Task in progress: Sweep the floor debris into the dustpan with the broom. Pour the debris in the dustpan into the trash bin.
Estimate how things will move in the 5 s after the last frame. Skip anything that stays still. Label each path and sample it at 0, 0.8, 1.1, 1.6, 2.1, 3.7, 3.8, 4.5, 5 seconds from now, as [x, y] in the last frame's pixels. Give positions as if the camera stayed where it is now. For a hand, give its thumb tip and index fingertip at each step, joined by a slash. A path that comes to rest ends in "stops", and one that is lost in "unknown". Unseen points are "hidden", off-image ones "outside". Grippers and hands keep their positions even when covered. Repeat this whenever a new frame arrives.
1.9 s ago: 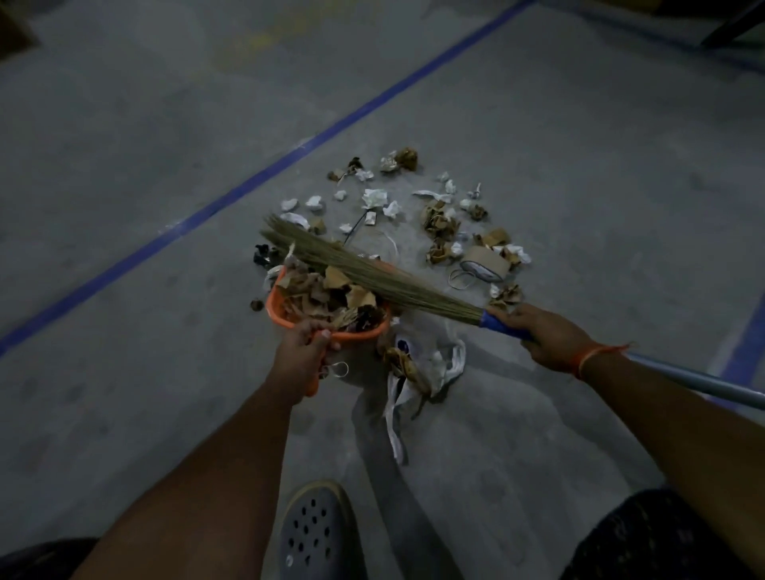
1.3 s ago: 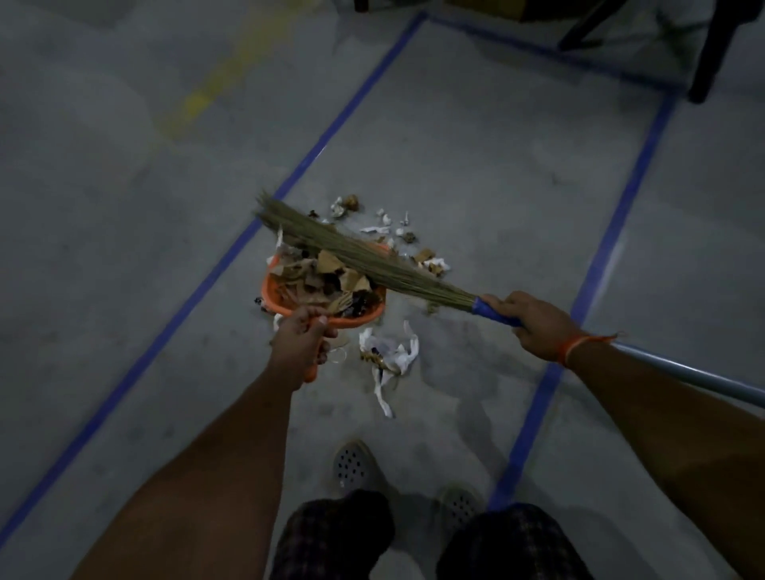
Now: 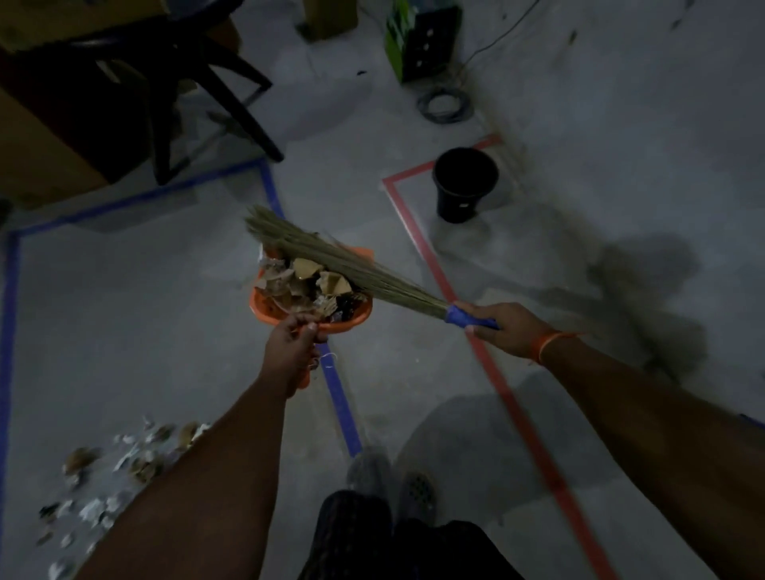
orange plastic dustpan: [308, 297] [423, 173] [446, 151] [451, 160] [450, 162] [455, 128] [455, 129] [457, 121] [451, 110]
grass broom with blue and grey handle: [400, 293] [484, 185] [500, 163] [499, 173] [510, 176] [529, 147] [528, 147] [528, 132] [524, 125]
left hand: [311, 328]/[315, 326] [418, 190]/[423, 192] [441, 166]/[444, 168] [449, 171]/[450, 173] [449, 171]/[450, 174] [459, 135]/[459, 139] [457, 144]/[456, 150] [453, 139]/[456, 139] [443, 133]/[447, 135]
right hand: [467, 329]/[463, 306] [530, 218]/[528, 202] [534, 190]/[535, 179] [529, 199]/[530, 189] [537, 202]/[540, 192] [558, 175]/[562, 166] [556, 177]/[560, 167] [561, 162]/[564, 152] [558, 167]/[565, 163]

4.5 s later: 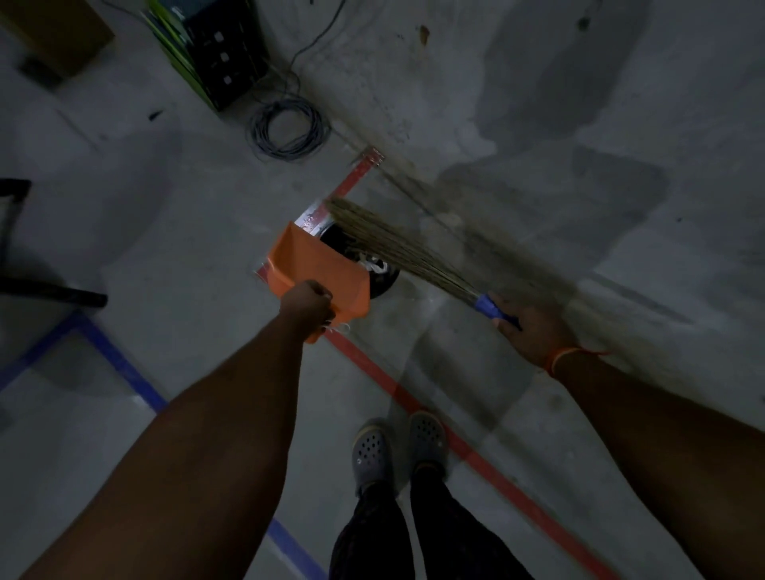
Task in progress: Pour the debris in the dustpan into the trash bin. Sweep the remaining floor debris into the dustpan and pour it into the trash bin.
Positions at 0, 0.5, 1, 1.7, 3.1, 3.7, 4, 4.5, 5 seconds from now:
orange plastic dustpan: [318, 271] [302, 348] outside outside outside outside outside outside outside
grass broom with blue and grey handle: [430, 269] [431, 324] [348, 551] outside outside outside outside outside outside
left hand: [326, 300]/[329, 301] [306, 391]/[315, 394] outside outside outside outside outside outside outside
right hand: [498, 320]/[495, 291] [517, 411]/[518, 376] outside/[455, 543] outside outside outside outside outside outside

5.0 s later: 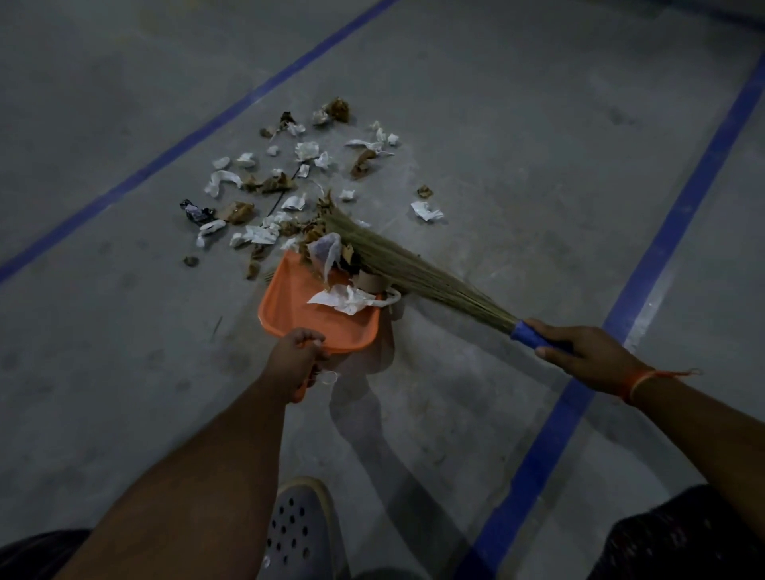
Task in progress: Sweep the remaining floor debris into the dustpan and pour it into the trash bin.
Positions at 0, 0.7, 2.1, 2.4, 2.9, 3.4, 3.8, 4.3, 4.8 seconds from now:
orange plastic dustpan: [317, 309] [315, 309] [309, 305] [287, 307] [280, 301] [267, 296] [257, 308] [219, 340] [217, 323]
grass broom with blue and grey handle: [452, 292] [469, 241] [409, 247] [374, 204] [365, 223] [386, 272] [385, 232] [302, 185] [308, 263]
crumpled paper and cardboard debris: [305, 203] [306, 204] [292, 211] [294, 211] [291, 213] [286, 191] [284, 197] [292, 219] [296, 206]
left hand: [315, 345]/[321, 343] [313, 344]/[320, 342] [314, 336]/[321, 332] [293, 338]/[301, 334] [286, 332]/[292, 328] [276, 322]/[283, 319] [264, 337]/[270, 333] [223, 376]/[232, 372] [225, 351]/[233, 346]
right hand: [539, 350]/[528, 317] [541, 301]/[540, 272] [464, 298]/[462, 272] [436, 242]/[434, 217] [424, 252]/[420, 234] [458, 302]/[447, 280] [461, 256]/[452, 233] [363, 206]/[359, 185] [376, 272]/[362, 256]

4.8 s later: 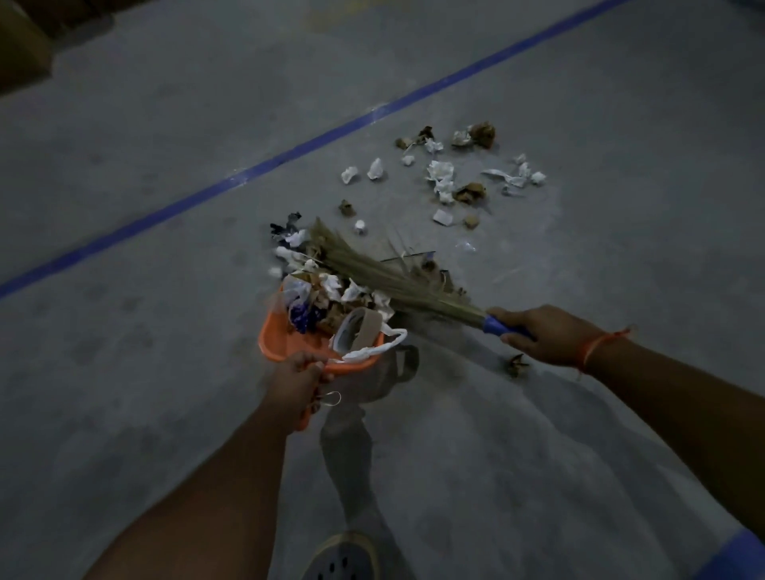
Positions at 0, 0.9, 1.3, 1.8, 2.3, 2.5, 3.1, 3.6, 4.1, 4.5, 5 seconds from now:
orange plastic dustpan: [318, 335] [413, 259] hidden hidden hidden hidden hidden hidden hidden hidden hidden
grass broom with blue and grey handle: [428, 299] [687, 333] hidden hidden hidden hidden hidden hidden hidden hidden hidden
crumpled paper and cardboard debris: [406, 221] [444, 187] stops
left hand: [318, 367]/[327, 364] [394, 334]/[410, 338] unknown
right hand: [505, 334]/[490, 307] outside unknown

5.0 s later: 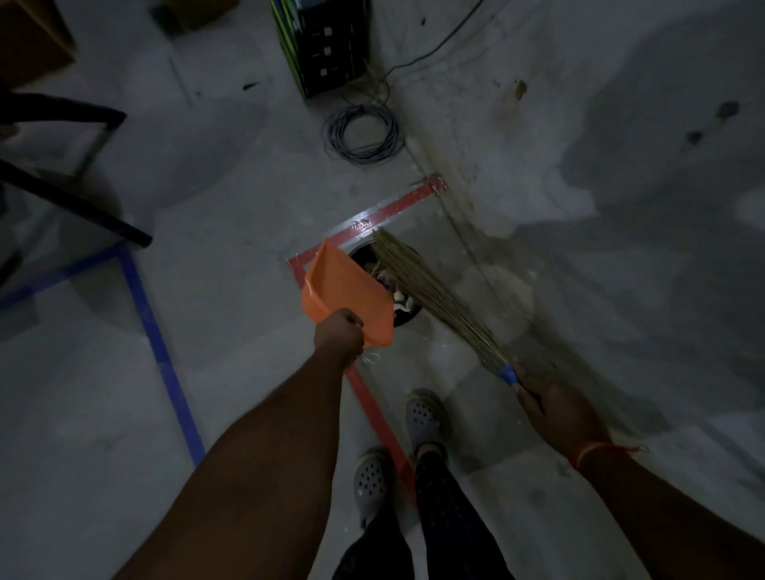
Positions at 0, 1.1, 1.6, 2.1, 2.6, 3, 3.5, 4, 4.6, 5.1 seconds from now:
orange plastic dustpan: [347, 295] [275, 558] outside outside outside outside outside hidden hidden hidden
grass broom with blue and grey handle: [459, 318] [501, 453] [553, 526] outside outside outside outside outside outside outside
left hand: [349, 332]/[361, 330] outside outside outside outside outside outside outside unknown
right hand: [518, 385]/[514, 357] [592, 540]/[580, 489] outside/[621, 557] outside outside outside outside outside outside outside

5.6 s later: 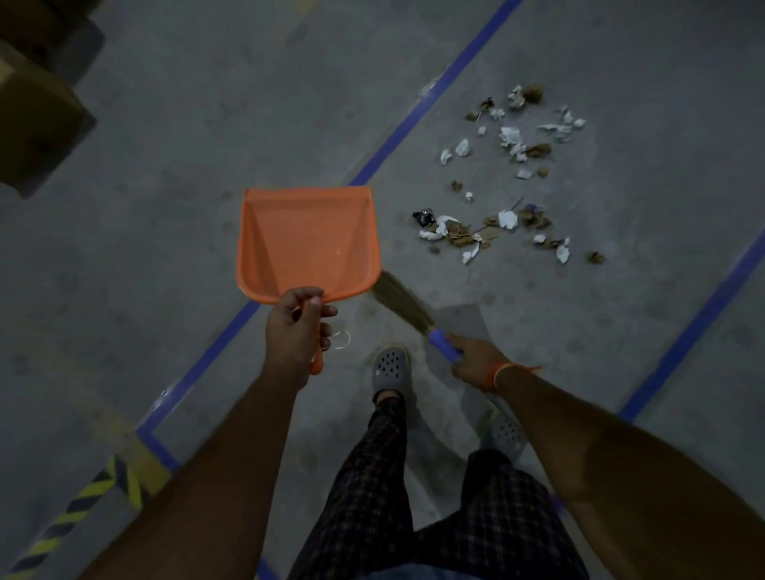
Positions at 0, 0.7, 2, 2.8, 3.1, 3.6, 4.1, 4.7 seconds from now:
orange plastic dustpan: [308, 245] [282, 235] [447, 235] [504, 115] [563, 154] [743, 110] [756, 124] outside
grass broom with blue and grey handle: [424, 323] [424, 349] [565, 337] [643, 294] [731, 198] outside outside outside
crumpled paper and cardboard debris: [502, 185] [502, 185] [650, 209] [691, 140] outside outside outside outside
left hand: [316, 301]/[320, 297] [294, 299]/[301, 294] [448, 322]/[453, 315] [506, 204]/[512, 197] [581, 235]/[590, 225] [748, 205]/[742, 198] [759, 225]/[753, 215] outside
right hand: [454, 370]/[452, 335] [495, 416]/[485, 373] [672, 415]/[649, 396] outside outside outside outside outside

